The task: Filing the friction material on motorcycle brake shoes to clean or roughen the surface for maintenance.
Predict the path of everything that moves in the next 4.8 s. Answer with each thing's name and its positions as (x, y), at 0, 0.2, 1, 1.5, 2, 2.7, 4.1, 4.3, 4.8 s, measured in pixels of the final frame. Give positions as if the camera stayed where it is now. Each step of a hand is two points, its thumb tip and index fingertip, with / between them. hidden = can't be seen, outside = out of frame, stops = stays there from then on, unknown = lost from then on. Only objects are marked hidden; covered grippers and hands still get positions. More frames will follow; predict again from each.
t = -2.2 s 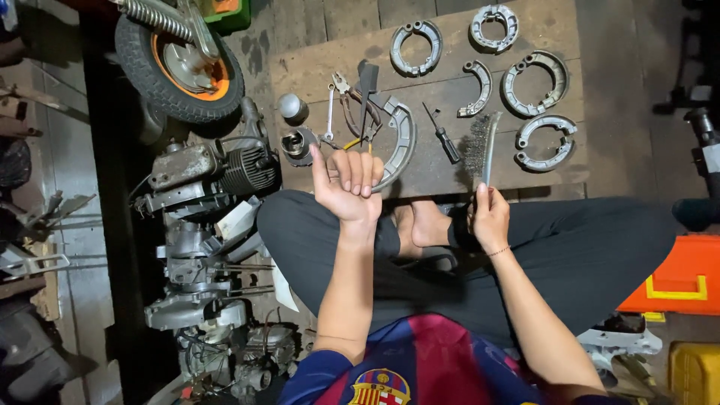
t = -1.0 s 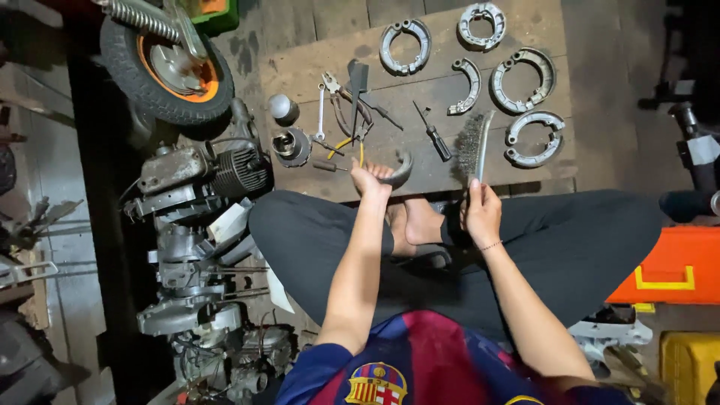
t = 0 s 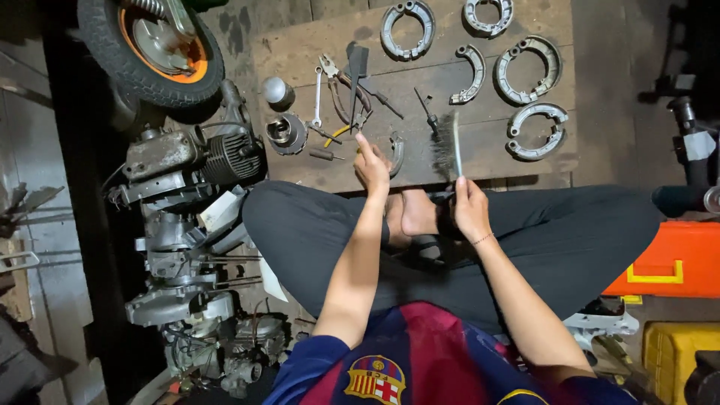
wire brush: (452, 153) (424, 168) (409, 170) (406, 177) (410, 169) (411, 168) (409, 162) (405, 168) (406, 181)
right hand: (460, 180)/(451, 191) (434, 193)/(432, 202) (414, 198)/(418, 210) (415, 205)/(423, 214) (416, 183)/(424, 192) (416, 205)/(424, 212) (413, 181)/(423, 189) (412, 202)/(423, 207) (410, 203)/(419, 212)

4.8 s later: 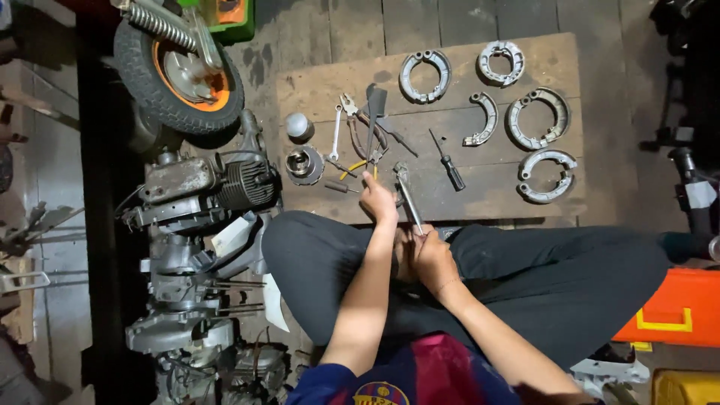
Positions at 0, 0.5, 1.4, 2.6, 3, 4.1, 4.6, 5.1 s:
wire brush: (412, 209) (413, 204) (413, 188) (414, 194) (414, 189) (416, 210) (418, 200) (413, 186)
right hand: (416, 231)/(424, 239) (418, 222)/(427, 228) (418, 204)/(426, 214) (420, 211)/(430, 219) (422, 210)/(432, 218) (426, 230)/(436, 241) (425, 216)/(435, 224) (422, 208)/(432, 217)

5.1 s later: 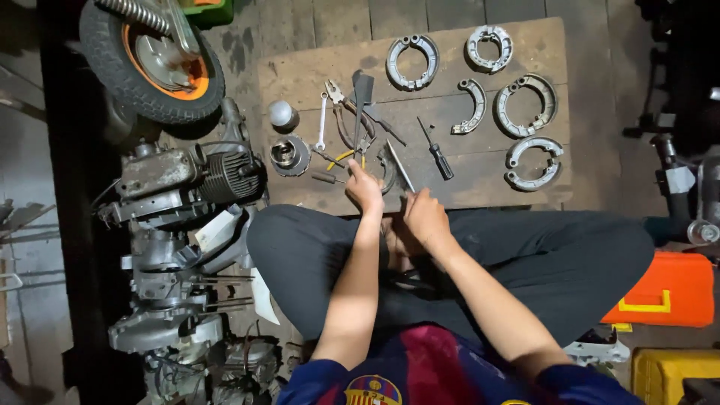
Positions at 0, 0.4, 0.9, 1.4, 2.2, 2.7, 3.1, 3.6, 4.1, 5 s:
curved metal brake shoe: (389, 178) (388, 177) (390, 177) (388, 177) (402, 184) (403, 183) (399, 180) (401, 179) (397, 182) (395, 179)
wire brush: (402, 172) (400, 173) (401, 172) (401, 176) (415, 184) (416, 184) (413, 176) (414, 176) (412, 189) (409, 194)
right hand: (411, 194)/(421, 203) (407, 198)/(418, 204) (406, 204)/(420, 211) (409, 212)/(420, 218) (420, 206)/(432, 214) (422, 209)/(431, 218) (419, 201)/(429, 209) (417, 205)/(428, 214) (417, 223)/(427, 232) (416, 226)/(429, 232)

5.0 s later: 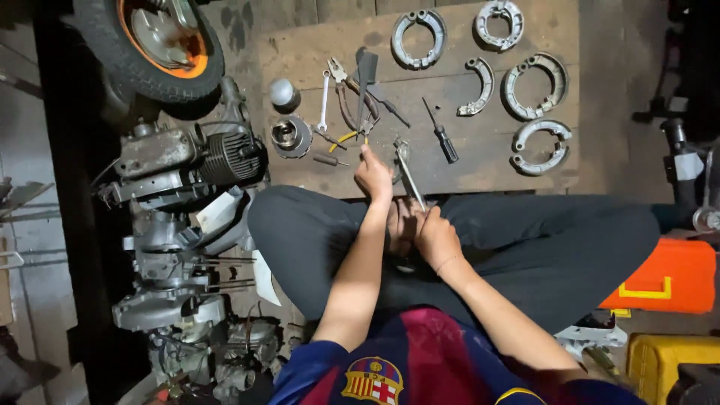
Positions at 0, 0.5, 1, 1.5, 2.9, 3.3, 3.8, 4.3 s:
wire brush: (412, 182) (415, 174) (418, 168) (413, 161) (411, 181) (411, 171) (409, 183) (410, 184)
right hand: (419, 215)/(432, 221) (422, 197)/(433, 203) (422, 188)/(432, 197) (419, 191)/(428, 200) (419, 217)/(430, 224) (419, 209)/(432, 215) (416, 216)/(428, 223) (415, 204)/(427, 211)

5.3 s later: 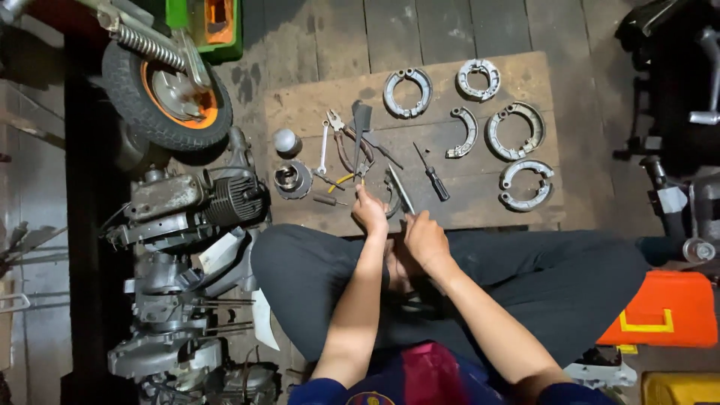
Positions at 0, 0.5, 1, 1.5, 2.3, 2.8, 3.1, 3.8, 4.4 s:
wire brush: (403, 195) (401, 199) (402, 216) (403, 222) (405, 223) (404, 214) (404, 221) (405, 205) (407, 208)
right hand: (408, 220)/(419, 227) (410, 229)/(421, 234) (410, 242)/(421, 246) (410, 242)/(419, 250) (411, 246)/(421, 254) (411, 233)/(423, 240) (411, 248)/(422, 256) (413, 240)/(424, 246) (412, 223)/(422, 230)

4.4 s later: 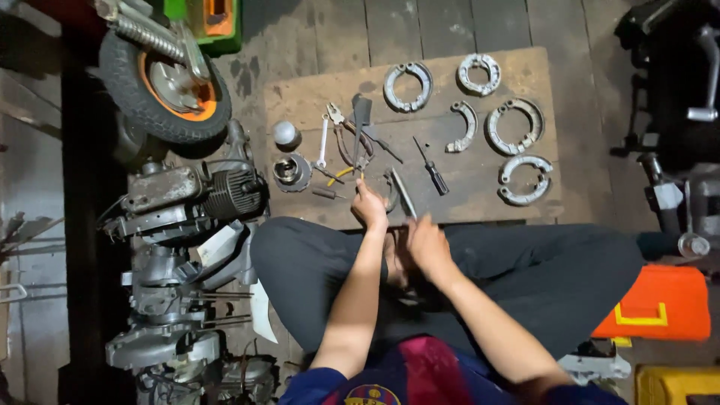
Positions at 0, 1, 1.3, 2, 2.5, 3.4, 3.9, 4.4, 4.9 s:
wire brush: (405, 198) (401, 190) (402, 187) (404, 201) (399, 184) (400, 194) (405, 203) (400, 212) (406, 205)
right hand: (410, 214)/(420, 221) (409, 227)/(421, 233) (408, 212)/(420, 219) (409, 216)/(419, 226) (409, 213)/(419, 219) (409, 230)/(418, 235) (410, 234)/(420, 244) (411, 237)/(420, 244) (413, 219)/(421, 231)

